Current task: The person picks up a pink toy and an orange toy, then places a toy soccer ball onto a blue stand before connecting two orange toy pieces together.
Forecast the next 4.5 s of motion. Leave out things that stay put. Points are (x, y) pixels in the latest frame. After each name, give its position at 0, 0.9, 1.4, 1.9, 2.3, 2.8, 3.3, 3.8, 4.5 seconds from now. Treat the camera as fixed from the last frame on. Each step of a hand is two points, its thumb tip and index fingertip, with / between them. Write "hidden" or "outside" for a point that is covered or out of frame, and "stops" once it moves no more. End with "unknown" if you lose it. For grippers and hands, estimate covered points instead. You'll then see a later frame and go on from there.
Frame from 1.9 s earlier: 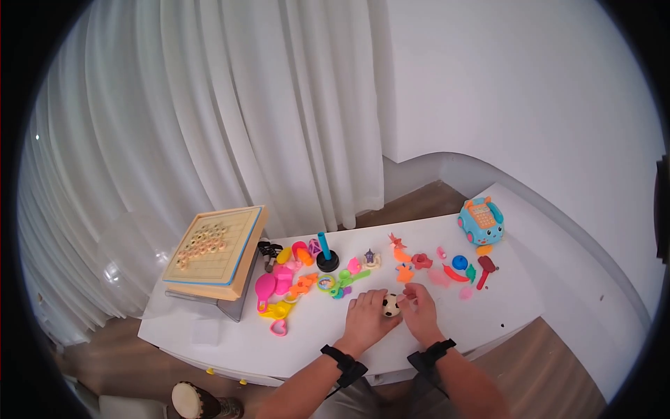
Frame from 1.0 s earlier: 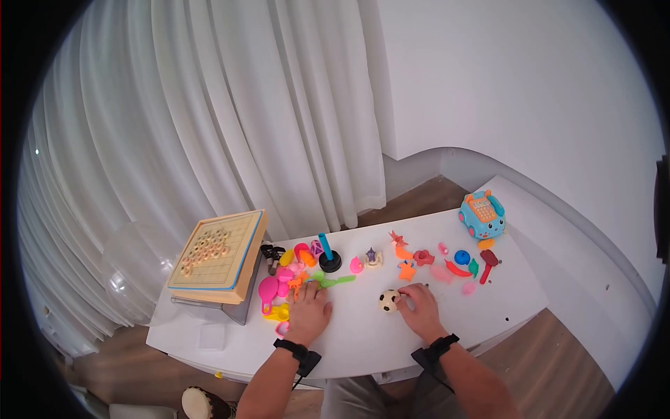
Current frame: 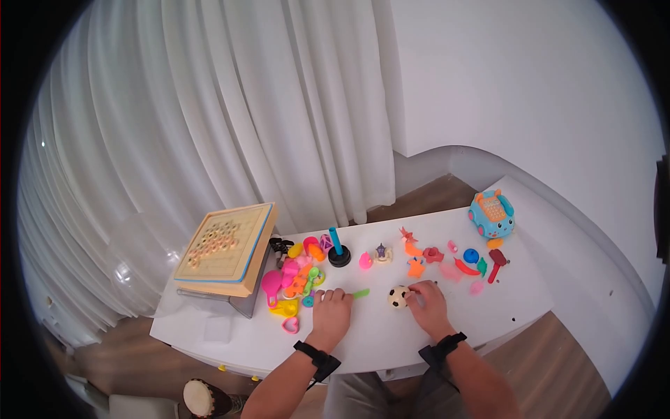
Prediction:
toy soccer ball: (399, 296) (400, 297) (399, 297) (399, 296) (398, 295) (392, 286) (377, 279) (381, 278) (387, 279)
green toy spatula: (358, 294) (257, 313) (270, 318) stops
left hand: (346, 306)/(347, 297) (266, 324)/(255, 314) (308, 330)/(294, 314) (384, 292)/(388, 284) (398, 306)/(397, 283) (385, 275)/(393, 285) (380, 276)/(375, 274) (392, 287)/(376, 269) (393, 288)/(385, 265)
right hand: (407, 296)/(411, 291) (408, 296)/(412, 292) (408, 296)/(412, 294) (408, 296)/(411, 293) (409, 293)/(412, 292) (417, 288)/(413, 292) (386, 268)/(381, 278) (392, 266)/(382, 275) (393, 268)/(382, 275)

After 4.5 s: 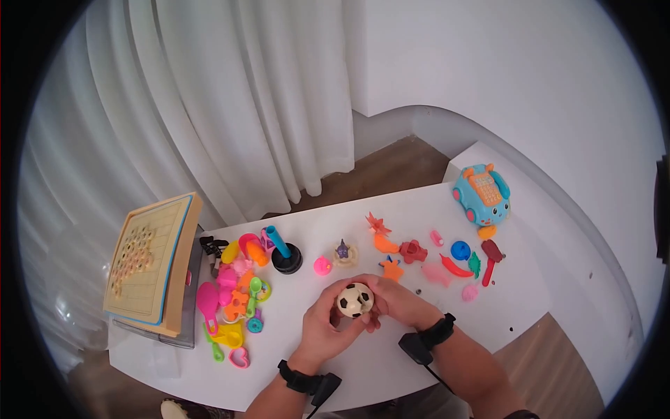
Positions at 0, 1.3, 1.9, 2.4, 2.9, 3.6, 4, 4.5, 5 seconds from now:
toy soccer ball: (355, 300) (266, 218) (261, 222) (277, 220) (264, 233) (273, 235) (275, 235) (270, 243) (270, 243)
left hand: (365, 314)/(351, 280) (305, 291)/(284, 264) (308, 291)/(289, 264) (308, 290)/(295, 264) (309, 289)/(297, 262) (312, 290)/(300, 262) (308, 291)/(300, 266) (305, 292)/(302, 269) (302, 290)/(297, 268)
right hand: (364, 287)/(348, 291) (265, 226)/(272, 197) (268, 235)/(261, 202) (273, 225)/(282, 206) (267, 246)/(265, 213) (274, 250)/(275, 220) (275, 253)/(278, 220) (384, 253)/(388, 239) (413, 263)/(411, 247)

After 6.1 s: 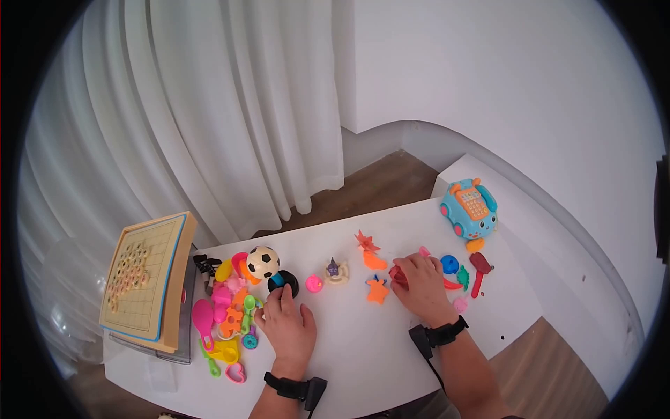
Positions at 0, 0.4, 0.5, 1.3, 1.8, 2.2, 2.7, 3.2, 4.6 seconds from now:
coral pink toy figure: (399, 275) (405, 268) (398, 274) (341, 319) (350, 318) stops
left hand: (302, 309)/(286, 288) (294, 310)/(289, 298) (305, 315)/(303, 306) (362, 338)/(333, 302) (363, 339)/(337, 306) (362, 337)/(341, 304) (361, 338)/(343, 310) (342, 324)/(333, 314) (339, 326)/(334, 310)
right hand: (398, 283)/(397, 263) (396, 277)/(401, 255) (386, 284)/(392, 264) (364, 333)/(344, 315) (355, 335)/(345, 322) (351, 331)/(345, 321) (358, 309)/(352, 327) (360, 311)/(359, 326) (362, 315)/(358, 308)

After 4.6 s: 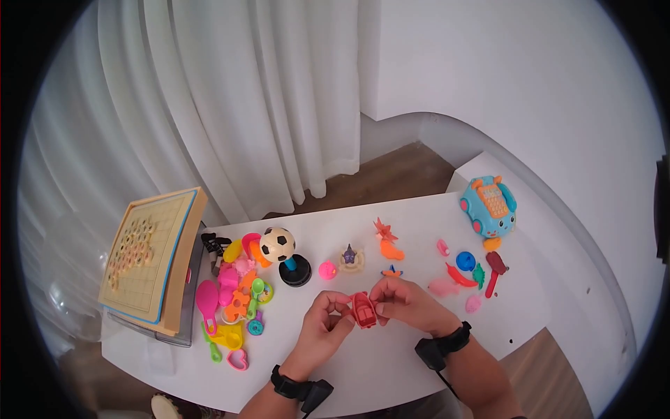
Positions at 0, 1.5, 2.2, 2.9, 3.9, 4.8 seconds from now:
coral pink toy figure: (363, 310) (347, 309) (343, 319) (337, 307) (343, 309) (336, 306)
left hand: (352, 318)/(348, 300) (359, 314)/(349, 304) (352, 321)/(353, 310) (344, 310)/(324, 288) (344, 308)/(338, 299) (335, 308)/(325, 301)
right hand: (377, 307)/(373, 300) (364, 319)/(362, 319) (362, 331)/(349, 310) (355, 341)/(350, 330) (365, 322)/(355, 293) (371, 319)/(361, 295)

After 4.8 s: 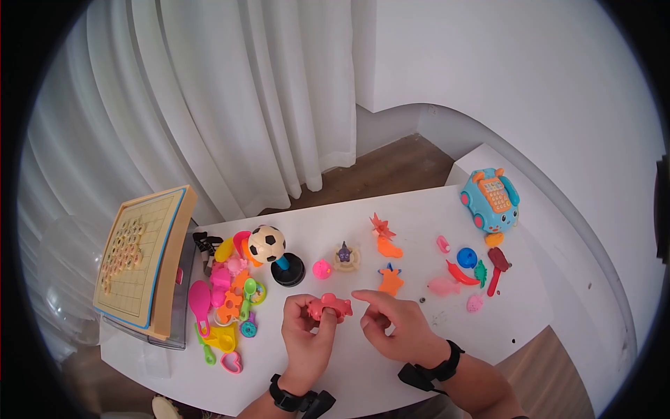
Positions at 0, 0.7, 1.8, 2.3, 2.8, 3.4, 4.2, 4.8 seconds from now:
left hand: (329, 311)/(318, 303) (335, 313)/(329, 307) (335, 310)/(323, 305) (334, 309)/(324, 304) (331, 309)/(325, 305) (342, 313)/(335, 306) (337, 310)/(333, 303) (338, 312)/(329, 307)
right hand: (366, 323)/(356, 297) (366, 327)/(352, 299) (361, 331)/(344, 304) (358, 334)/(341, 312) (362, 326)/(346, 300) (366, 323)/(349, 294) (356, 337)/(343, 321) (363, 326)/(348, 295)

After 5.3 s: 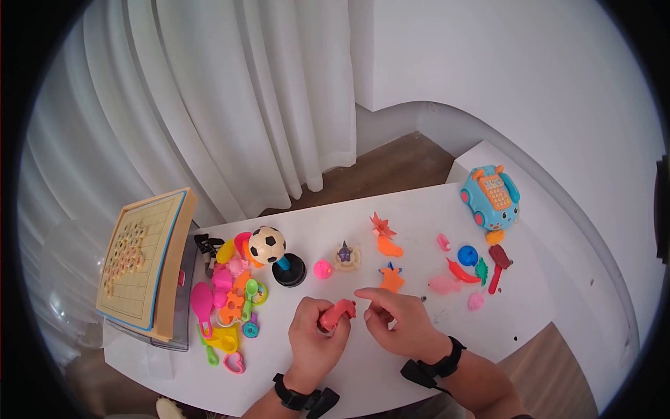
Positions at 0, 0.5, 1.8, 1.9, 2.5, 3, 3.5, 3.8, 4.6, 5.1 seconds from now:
coral pink toy figure: (337, 313) (330, 309) (337, 311) (334, 310) (328, 309) (329, 302) (336, 306) (335, 309) (314, 309) (286, 306)
left hand: (341, 316)/(330, 310) (339, 312)/(333, 307) (345, 310)/(330, 303) (344, 313)/(328, 305) (329, 312)/(320, 294) (332, 309)/(323, 292) (335, 313)/(321, 290) (335, 315)/(322, 290) (325, 320)/(311, 305) (292, 310)/(276, 297)
right hand: (367, 316)/(359, 298) (357, 336)/(343, 319) (364, 315)/(360, 302) (362, 318)/(357, 306) (364, 316)/(359, 308) (364, 313)/(360, 307) (365, 313)/(360, 308) (365, 313)/(361, 307) (369, 305)/(366, 302) (383, 290)/(381, 283)

